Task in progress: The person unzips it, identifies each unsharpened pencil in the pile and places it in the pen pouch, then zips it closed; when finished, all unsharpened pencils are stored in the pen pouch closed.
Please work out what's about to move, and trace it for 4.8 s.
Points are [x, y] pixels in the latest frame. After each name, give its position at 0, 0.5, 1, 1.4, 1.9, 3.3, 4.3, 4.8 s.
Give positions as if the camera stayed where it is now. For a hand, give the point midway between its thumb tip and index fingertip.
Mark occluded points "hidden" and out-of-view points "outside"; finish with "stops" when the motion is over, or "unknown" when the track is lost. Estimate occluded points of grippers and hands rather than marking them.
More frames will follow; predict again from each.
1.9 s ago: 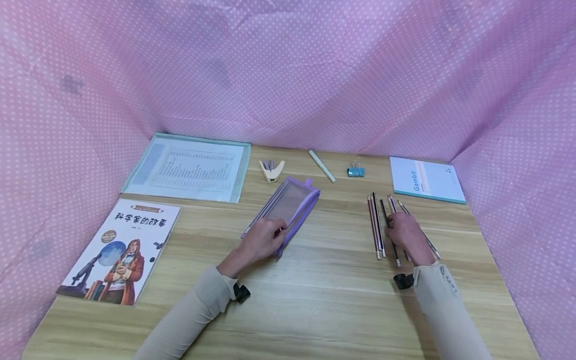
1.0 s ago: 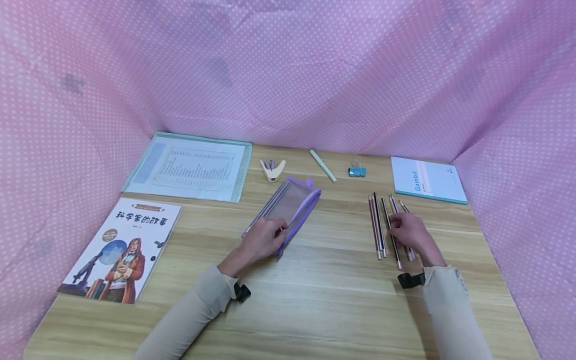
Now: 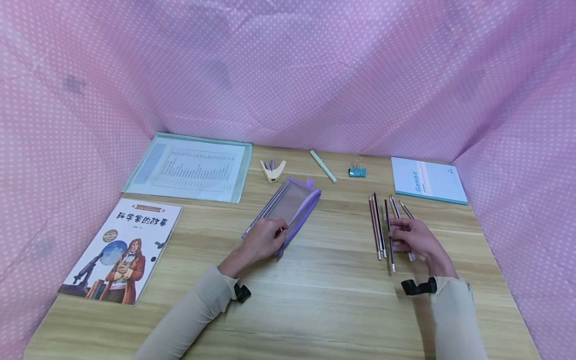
dark unsharpened pencil: [390, 235] [387, 234] [383, 233] [373, 233] [354, 234] [308, 229] [299, 224] [297, 224]
right hand: [390, 228] [387, 228] [382, 228] [373, 228] [353, 228] [309, 219] [303, 215] [300, 216]

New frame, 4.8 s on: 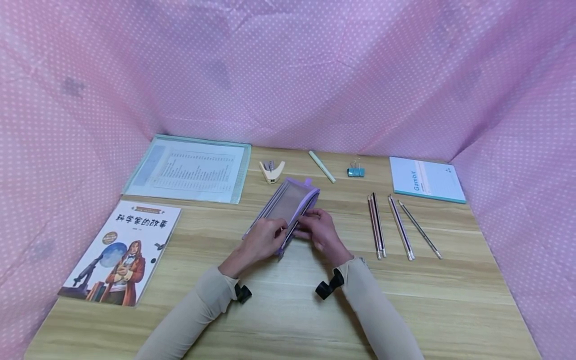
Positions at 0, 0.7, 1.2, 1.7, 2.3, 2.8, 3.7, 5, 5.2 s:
right hand: [299, 216] [314, 210] [355, 209] [387, 215] [384, 220] [382, 224] [385, 227] stops

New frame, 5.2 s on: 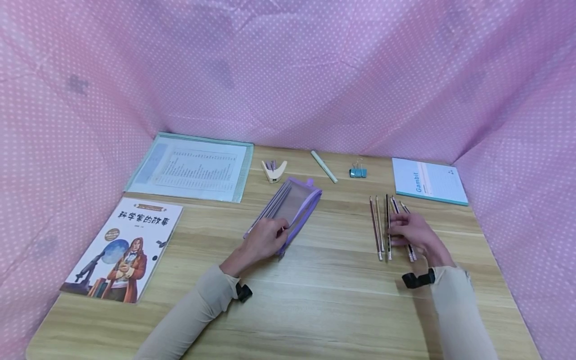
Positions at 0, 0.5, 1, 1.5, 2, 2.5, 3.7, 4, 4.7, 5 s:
dark striped unsharpened pencil: [389, 227] [387, 227] [387, 228] [387, 227] [383, 228] [374, 230] [335, 230] [327, 230] [312, 229] [307, 229]
right hand: [389, 225] [387, 226] [389, 225] [388, 226] [383, 228] [373, 230] [332, 229] [324, 228] [310, 226] [305, 224]

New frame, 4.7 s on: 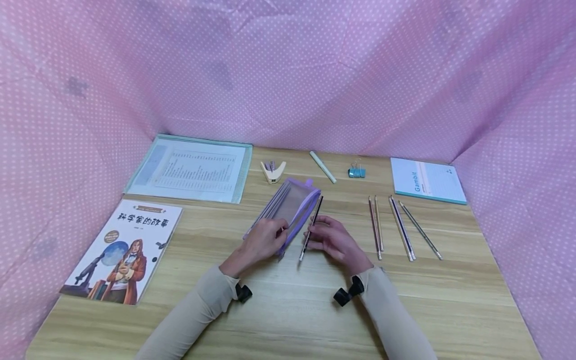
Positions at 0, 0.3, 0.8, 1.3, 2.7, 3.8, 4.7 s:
dark striped unsharpened pencil: [311, 229] [306, 229] [302, 228] [300, 225] hidden hidden hidden
right hand: [309, 226] [305, 225] [303, 221] [301, 219] [313, 217] [325, 190] [324, 195]

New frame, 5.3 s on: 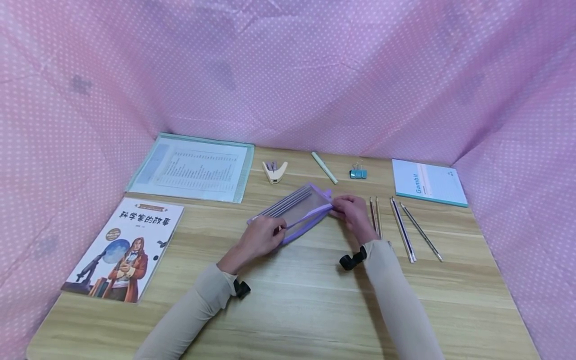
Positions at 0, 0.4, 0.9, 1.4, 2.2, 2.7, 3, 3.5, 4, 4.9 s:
left hand: [283, 233] [281, 231] [278, 229] [276, 225] [272, 219] [253, 209] [253, 214] [256, 216] stops
right hand: [333, 201] [337, 208] [339, 217] [340, 223] [340, 225] [340, 225] [340, 225] [340, 226] [340, 225] [285, 237]

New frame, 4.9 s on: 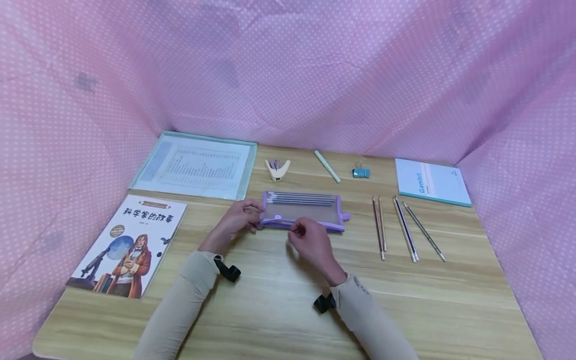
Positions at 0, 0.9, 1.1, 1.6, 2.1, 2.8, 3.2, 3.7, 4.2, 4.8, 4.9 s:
right hand: [288, 235] [259, 237] [261, 238] [262, 235] [264, 236] [269, 237] [269, 237] [269, 234] stops

